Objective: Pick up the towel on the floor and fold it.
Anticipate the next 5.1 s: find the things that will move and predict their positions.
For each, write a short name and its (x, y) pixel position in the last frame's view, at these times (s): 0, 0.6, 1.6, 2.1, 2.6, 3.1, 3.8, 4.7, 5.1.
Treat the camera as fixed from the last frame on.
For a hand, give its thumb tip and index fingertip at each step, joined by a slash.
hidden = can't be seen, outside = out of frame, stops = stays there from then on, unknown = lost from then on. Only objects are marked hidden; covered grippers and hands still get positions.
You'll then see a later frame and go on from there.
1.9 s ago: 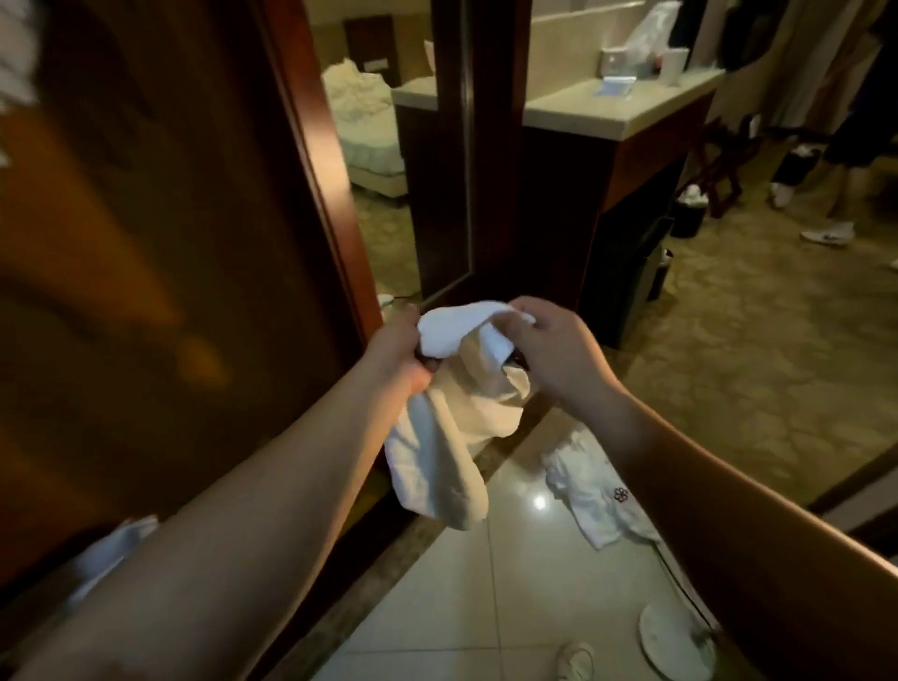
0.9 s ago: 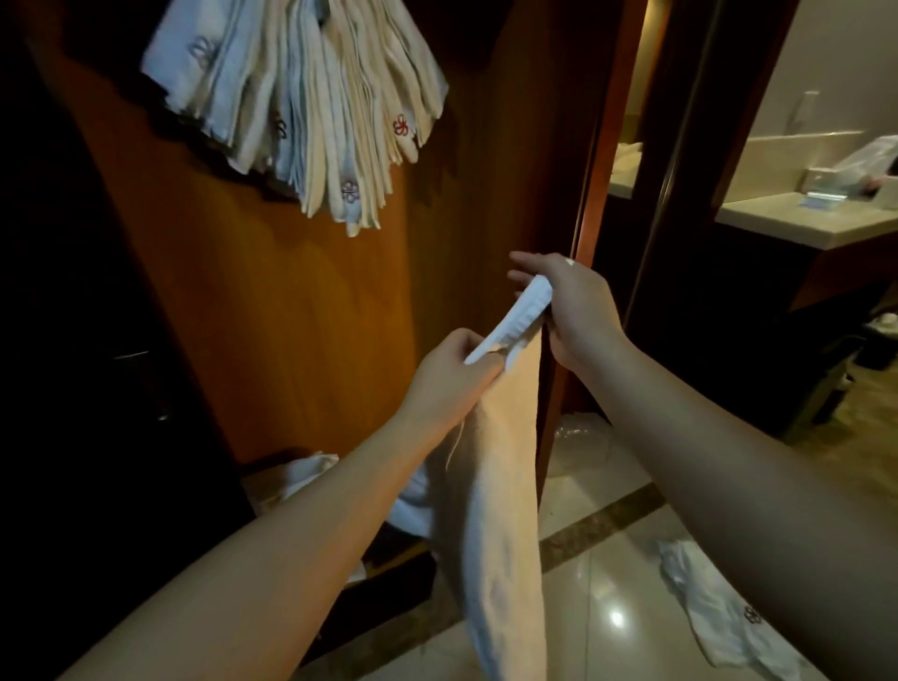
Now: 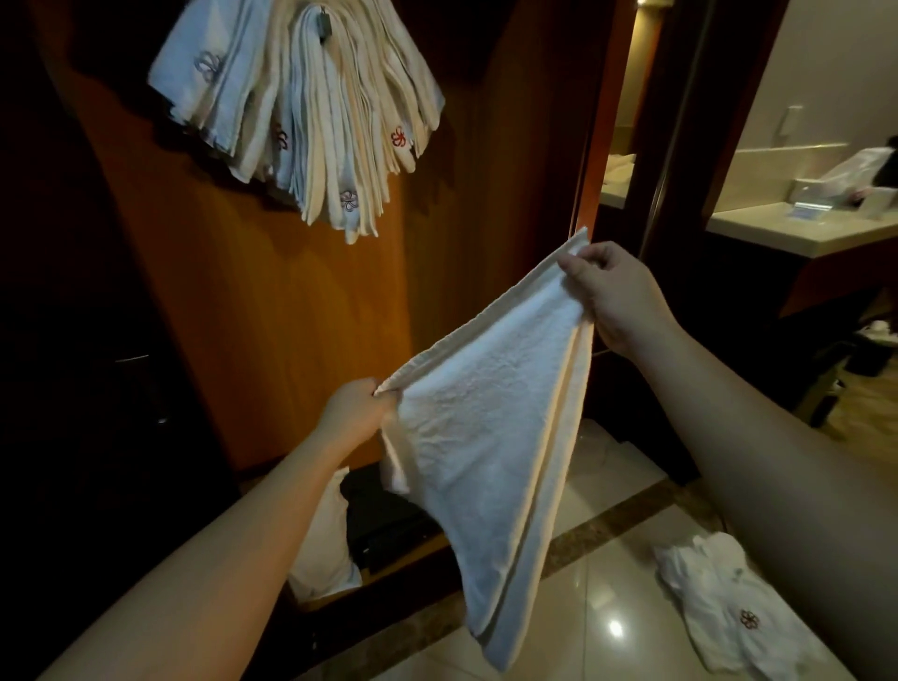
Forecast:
white towel with dark flower emblem: (498, 421) (498, 468) (441, 561) (468, 554) (472, 515) (519, 514) (500, 483) (461, 513) (483, 512)
left hand: (396, 389)/(388, 403) (343, 423)/(332, 444) (414, 442)/(431, 447) (423, 446)/(482, 453) (448, 425)/(488, 430) (397, 459)/(405, 450) (400, 427)/(394, 419) (415, 421)/(438, 422) (410, 424)/(415, 426)
right hand: (555, 253)/(565, 260) (618, 319)/(615, 326) (466, 448)/(450, 428) (454, 466)/(466, 414) (506, 425)/(488, 394) (568, 381)/(537, 370) (584, 376)/(553, 370) (553, 432)/(515, 429) (535, 409)/(514, 419)

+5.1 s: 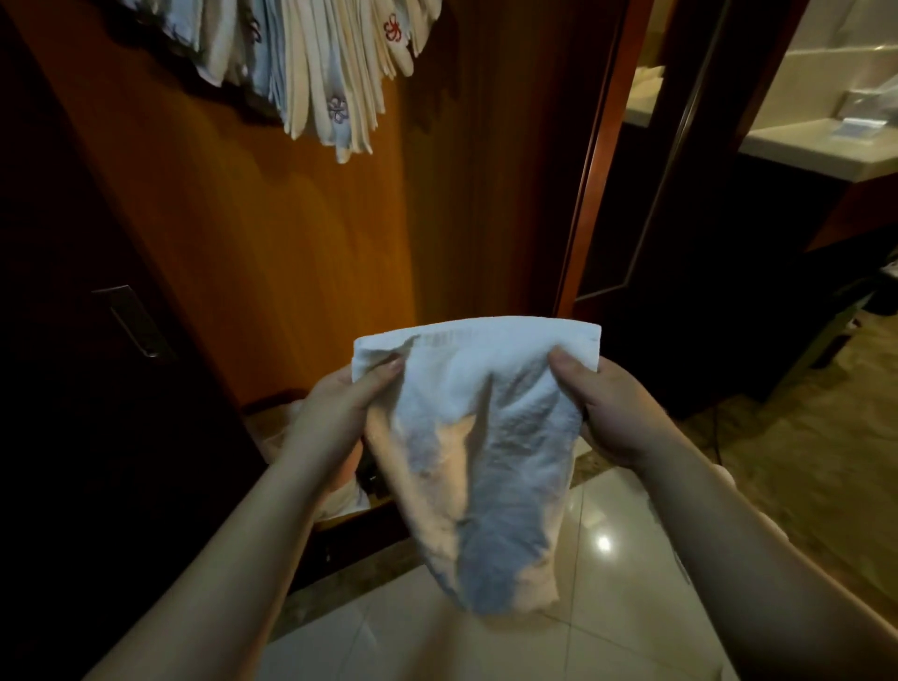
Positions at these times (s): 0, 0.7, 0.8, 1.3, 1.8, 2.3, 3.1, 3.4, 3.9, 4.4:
white towel with dark flower emblem: (484, 449) (487, 416) (487, 411) (492, 418) (534, 347) (500, 370) (491, 336) (464, 135) (378, 61) (405, 105)

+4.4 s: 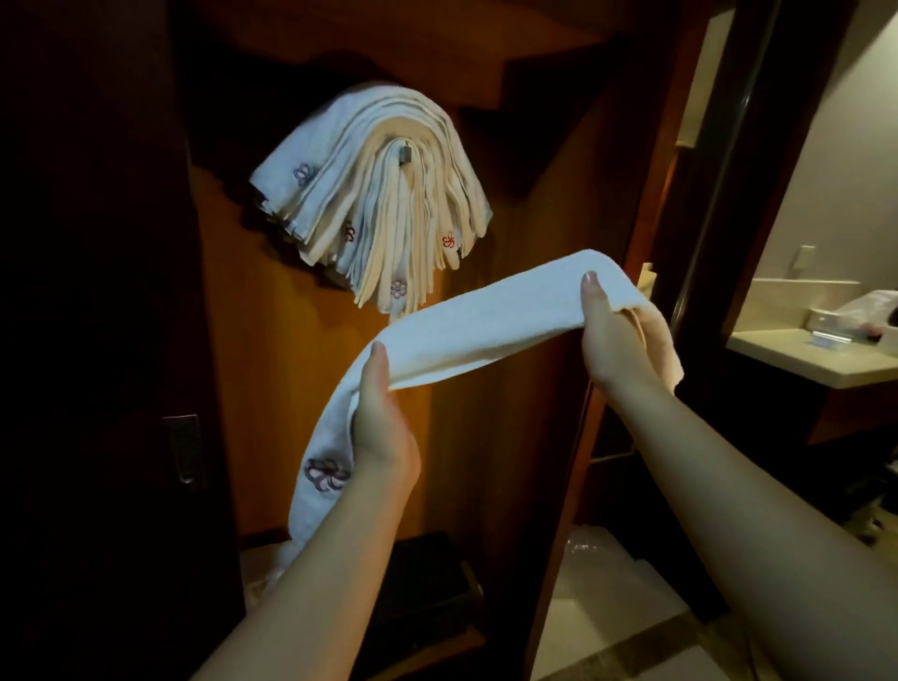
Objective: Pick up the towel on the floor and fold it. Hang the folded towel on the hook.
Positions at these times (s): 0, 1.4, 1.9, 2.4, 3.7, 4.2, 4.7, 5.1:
white towel with dark flower emblem: (477, 326) (405, 73) (390, 82) (391, 90) (388, 86) (400, 88) hidden hidden
left hand: (375, 347)/(389, 337) (345, 32)/(351, 62) (338, 53)/(339, 83) (303, 67)/(329, 88) unknown
right hand: (595, 268)/(593, 295) (490, 61)/(491, 93) (464, 74)/(456, 98) (479, 124)/(466, 135) (488, 160)/(472, 180) unknown

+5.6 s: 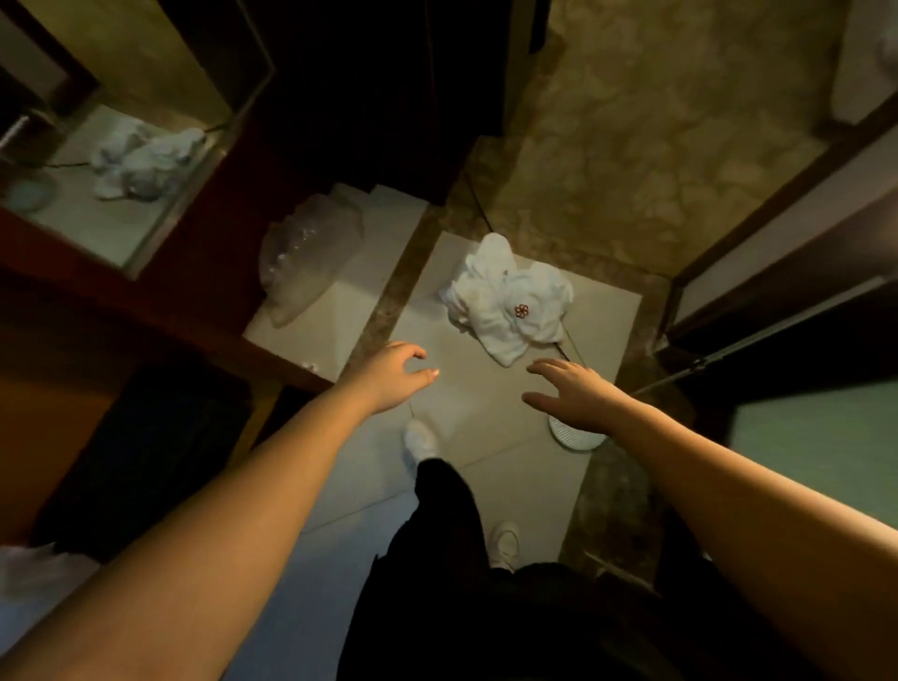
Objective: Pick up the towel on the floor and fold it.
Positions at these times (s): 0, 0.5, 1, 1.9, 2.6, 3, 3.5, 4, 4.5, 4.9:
white towel with red flower emblem: (536, 298) (536, 298) (536, 298) (532, 287) (482, 209) (424, 148) (378, 180) (204, 338) outside outside
left hand: (436, 370)/(423, 356) (452, 287)/(446, 297) (482, 280)/(476, 290) (512, 274)/(517, 275) (476, 167)/(486, 162) (424, 112)/(406, 102) (282, 173)/(230, 181) outside unknown
right hand: (521, 395)/(528, 365) (534, 323)/(548, 330) (527, 295)/(537, 303) (529, 255)/(523, 272) (485, 160)/(490, 151) (445, 54)/(456, 49) (424, 63)/(439, 47) outside outside unknown

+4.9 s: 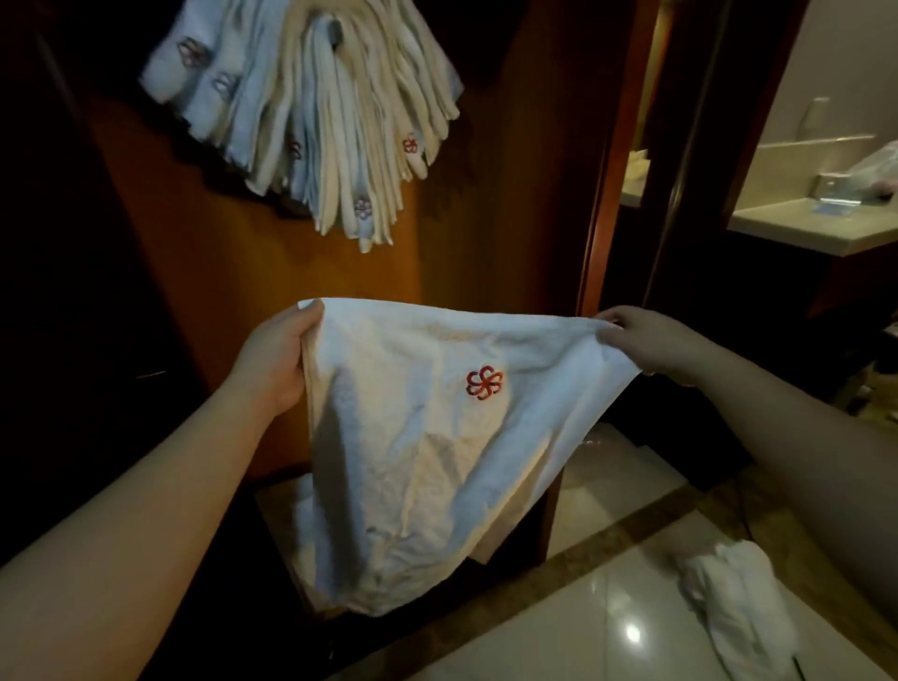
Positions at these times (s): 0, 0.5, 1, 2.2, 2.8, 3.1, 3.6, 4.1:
white towel with red flower emblem: (442, 435) (423, 525) (445, 535) (456, 547) (403, 504) (413, 472) (440, 512) (443, 543)
left hand: (321, 304)/(337, 308) (363, 380)/(381, 382) (405, 381)/(436, 384) (430, 391)/(460, 379) (320, 369)/(339, 366) (320, 369)/(340, 365) (344, 382)/(365, 380) (365, 407)/(387, 406)
right hand: (594, 326)/(590, 320) (472, 411)/(438, 401) (424, 435)/(426, 430) (431, 373)/(434, 391) (501, 377)/(516, 381) (517, 346)/(524, 326) (557, 352)/(543, 371) (529, 432)/(505, 421)

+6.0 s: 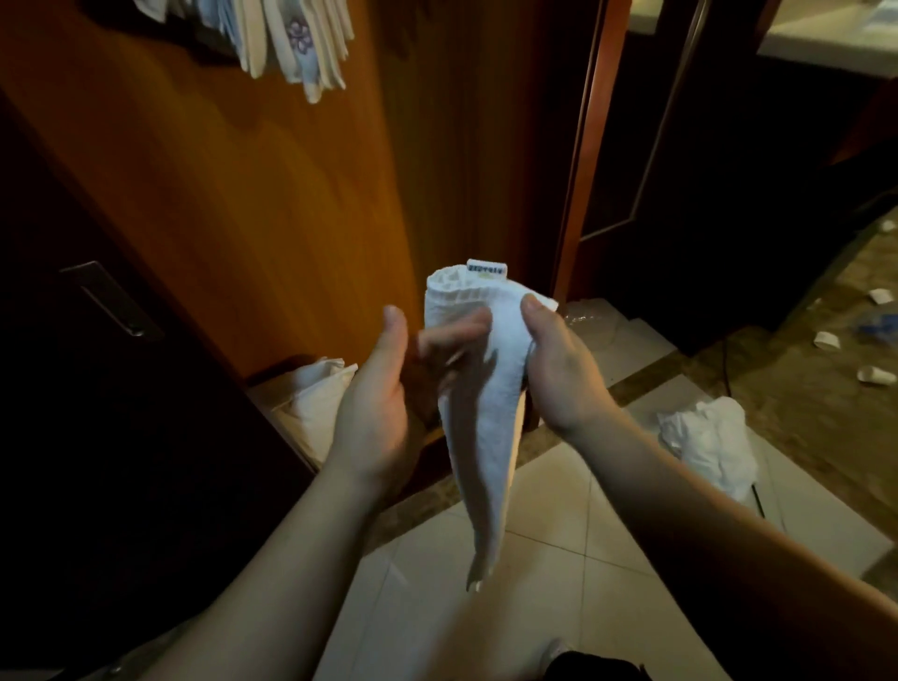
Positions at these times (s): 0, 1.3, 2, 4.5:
white towel with red flower emblem: (484, 393) (396, 345) (426, 348) (385, 12)
left hand: (393, 311)/(478, 321) (385, 195)/(386, 198) (375, 142)/(371, 156) (306, 73)/(361, 52)
right hand: (508, 299)/(460, 313) (417, 328)/(417, 345) (440, 374)/(411, 378) outside/(444, 30)

